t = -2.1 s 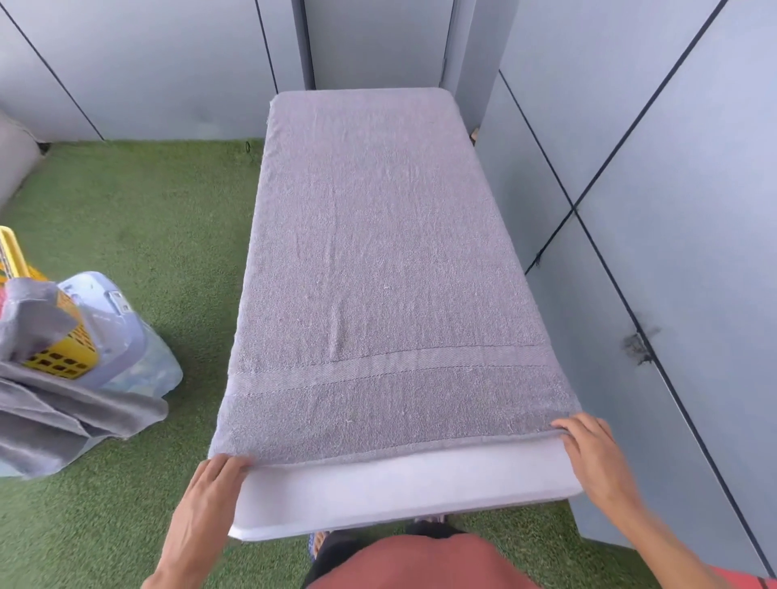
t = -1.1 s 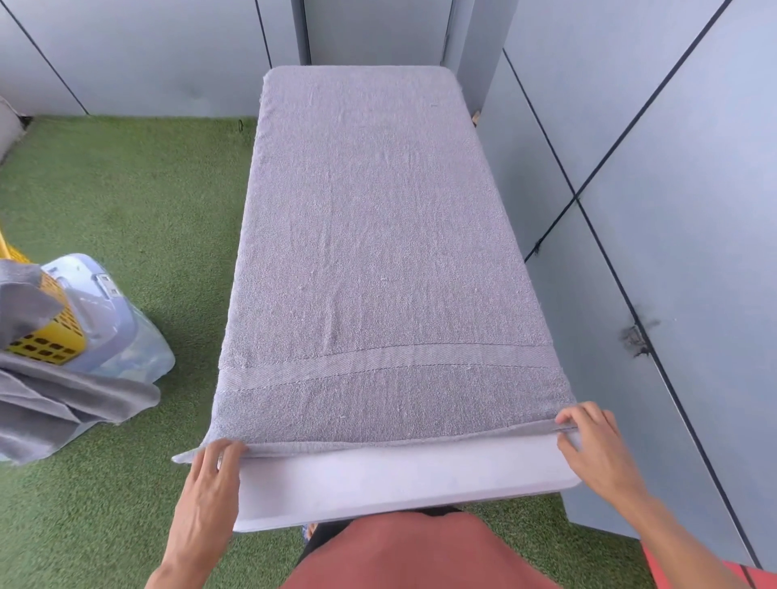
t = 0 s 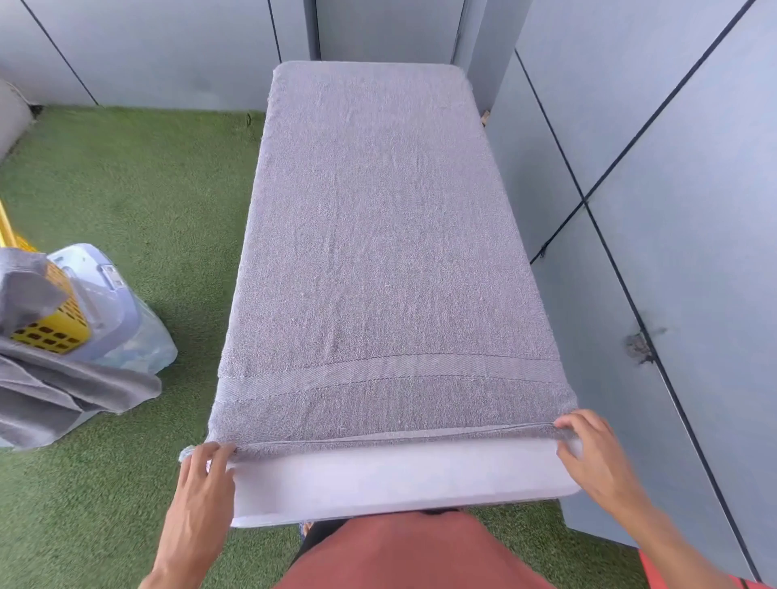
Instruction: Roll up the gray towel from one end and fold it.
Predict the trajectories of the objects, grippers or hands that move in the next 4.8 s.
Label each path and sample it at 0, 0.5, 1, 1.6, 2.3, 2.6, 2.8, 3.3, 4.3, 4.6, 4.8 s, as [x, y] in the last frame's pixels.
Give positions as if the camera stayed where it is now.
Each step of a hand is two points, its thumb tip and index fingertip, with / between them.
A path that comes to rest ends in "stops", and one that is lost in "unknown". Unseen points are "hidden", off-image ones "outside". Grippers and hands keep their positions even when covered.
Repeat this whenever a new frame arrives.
left hand: [219, 489]/[230, 462] [210, 475]/[222, 447] [220, 469]/[226, 445] [212, 447]/[224, 440] [201, 463]/[227, 434] [207, 460]/[225, 429] [208, 453]/[227, 436] [213, 456]/[228, 434] [222, 455]/[236, 425] [224, 425]/[239, 416] [224, 430]/[241, 414]
right hand: [566, 452]/[557, 437] [574, 438]/[570, 425] [565, 433]/[566, 419] [577, 430]/[571, 427] [569, 426]/[559, 413] [575, 428]/[560, 412] [587, 430]/[571, 420] [565, 425]/[557, 413] [558, 430]/[556, 410] [570, 412]/[554, 402] [569, 419]/[558, 411]

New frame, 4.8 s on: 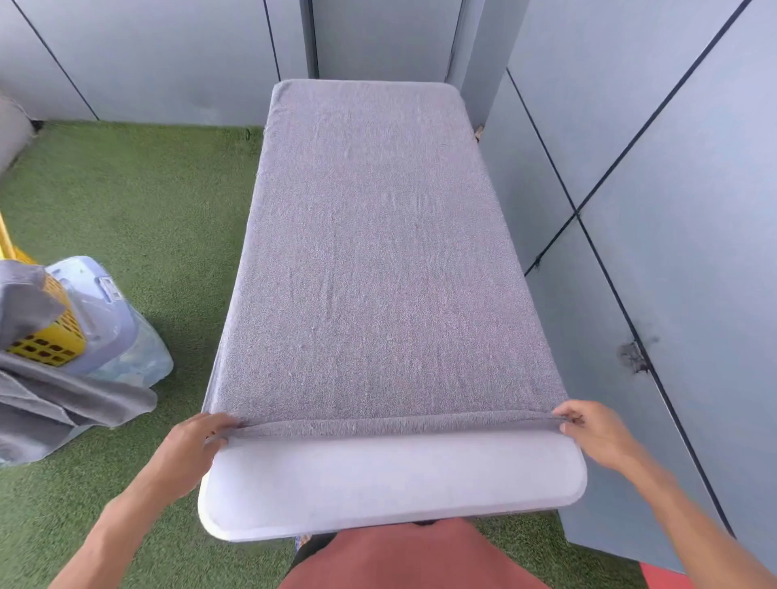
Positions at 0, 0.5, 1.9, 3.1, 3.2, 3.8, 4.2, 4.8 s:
left hand: [221, 441]/[238, 425] [224, 452]/[236, 423] [221, 423]/[232, 409] [217, 418]/[227, 405] [225, 439]/[232, 412] [220, 424]/[237, 413] [241, 447]/[239, 413] [234, 414]/[245, 396]
right hand: [565, 429]/[554, 420] [554, 432]/[547, 408] [554, 420]/[549, 404] [541, 403]/[538, 393] [533, 419]/[538, 394] [555, 422]/[542, 400] [535, 428]/[539, 396] [546, 403]/[539, 374]

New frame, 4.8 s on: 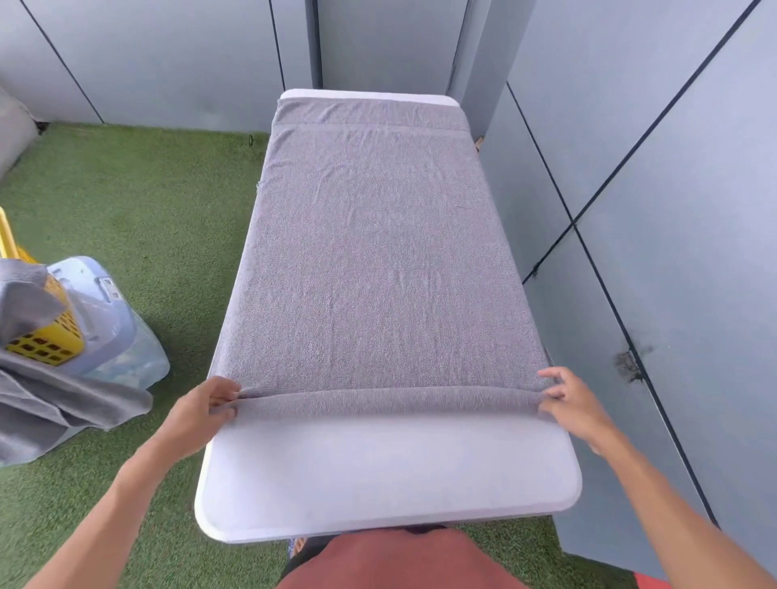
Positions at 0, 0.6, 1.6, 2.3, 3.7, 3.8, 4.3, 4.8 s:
gray terry towel: [378, 279] [376, 271] [376, 274] [379, 283] [379, 307] [378, 301] [380, 289] [377, 303]
left hand: [232, 415]/[244, 396] [223, 417]/[241, 388] [222, 411]/[240, 408] [233, 436]/[241, 394] [226, 424]/[247, 404] [230, 408]/[251, 392] [240, 416]/[251, 381] [240, 395]/[257, 376]
right hand: [542, 408]/[534, 380] [534, 398]/[524, 380] [529, 406]/[527, 396] [520, 421]/[523, 394] [539, 419]/[520, 393] [536, 404]/[520, 378] [520, 403]/[513, 371] [522, 399]/[518, 366]

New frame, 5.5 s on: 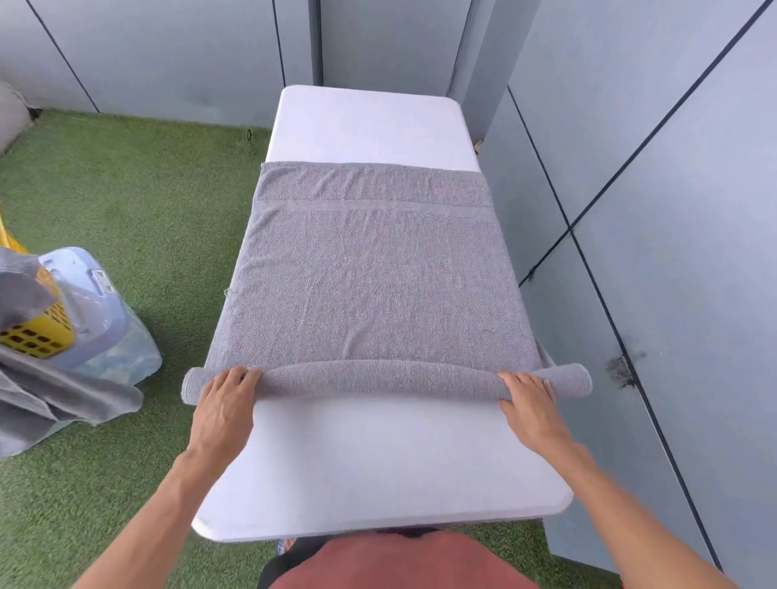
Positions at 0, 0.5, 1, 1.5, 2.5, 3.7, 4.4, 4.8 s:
gray terry towel: [376, 300] [376, 308] [374, 315] [379, 316] [379, 330] [381, 335] [384, 340] [383, 366]
left hand: [239, 412]/[252, 389] [244, 397]/[255, 379] [251, 406]/[262, 381] [272, 411]/[266, 382] [267, 422]/[261, 380] [252, 408]/[259, 381] [264, 411]/[268, 365] [251, 419]/[266, 388]
right hand: [505, 404]/[502, 379] [496, 399]/[502, 389] [504, 413]/[498, 392] [488, 409]/[504, 388] [494, 419]/[504, 378] [496, 393]/[492, 363] [490, 404]/[496, 365] [499, 421]/[495, 390]

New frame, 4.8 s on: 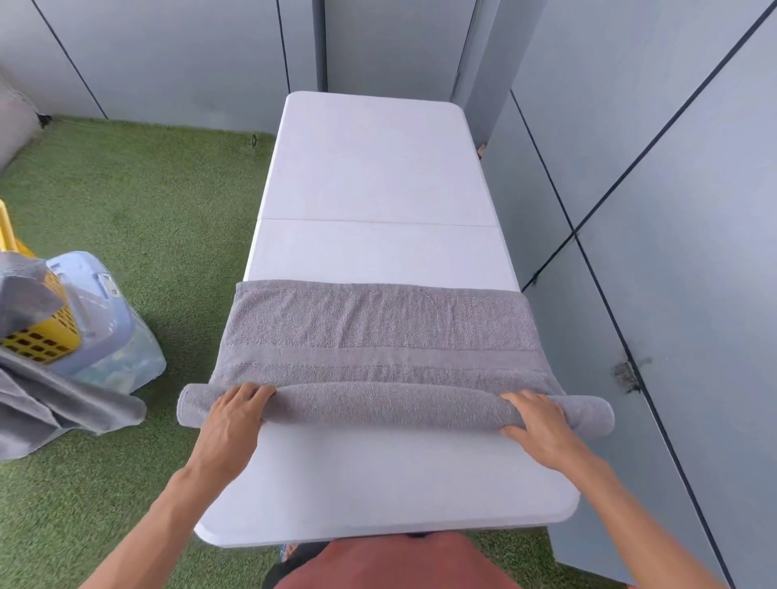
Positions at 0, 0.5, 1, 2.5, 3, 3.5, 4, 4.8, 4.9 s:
gray terry towel: [386, 370] [389, 354] [389, 385] [392, 411] [390, 375] [396, 353] [377, 364] [64, 389] outside
left hand: [254, 424]/[269, 393] [270, 411]/[275, 365] [266, 406]/[280, 379] [266, 426]/[277, 390] [273, 390]/[262, 374] [394, 381]/[367, 390] [372, 396]/[373, 412] outside outside
right hand: [503, 426]/[499, 395] [491, 403]/[495, 363] [497, 414]/[494, 381] [502, 428]/[498, 406] [510, 398]/[525, 384] [415, 380]/[433, 354] [371, 426]/[413, 352] [0, 428]/[61, 345] outside

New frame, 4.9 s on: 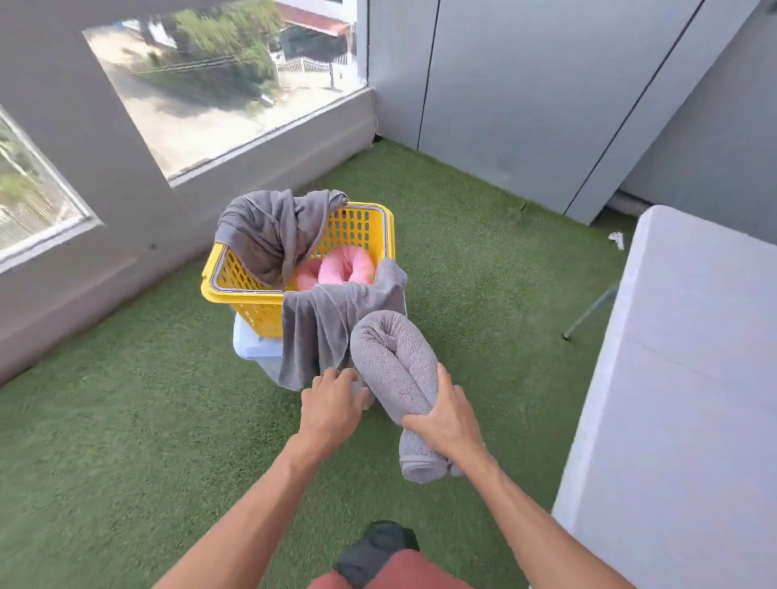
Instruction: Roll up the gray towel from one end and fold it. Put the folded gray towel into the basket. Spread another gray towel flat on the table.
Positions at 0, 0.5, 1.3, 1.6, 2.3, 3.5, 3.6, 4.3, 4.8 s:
gray terry towel: [403, 386] [344, 261] [335, 254] [336, 256] [336, 256] hidden hidden hidden hidden
gray terry towel: [325, 323] [352, 350] [374, 381] [365, 374] [363, 332] [531, 291] [556, 284] [589, 235] [572, 193]
left hand: [365, 386]/[356, 379] [313, 270]/[306, 267] [319, 280]/[317, 284] [318, 281]/[318, 285] [319, 261]/[320, 259] [688, 89]/[687, 74] [700, 89]/[698, 76] [709, 46]/[687, 62] [663, 32]/[640, 53]
right hand: [398, 418]/[437, 363] [343, 260]/[355, 224] [364, 263]/[359, 243] [384, 264]/[386, 258] [390, 244]/[391, 252] [693, 107]/[685, 115] [722, 93]/[716, 104] [719, 77]/[716, 76] [767, 61]/[759, 61]

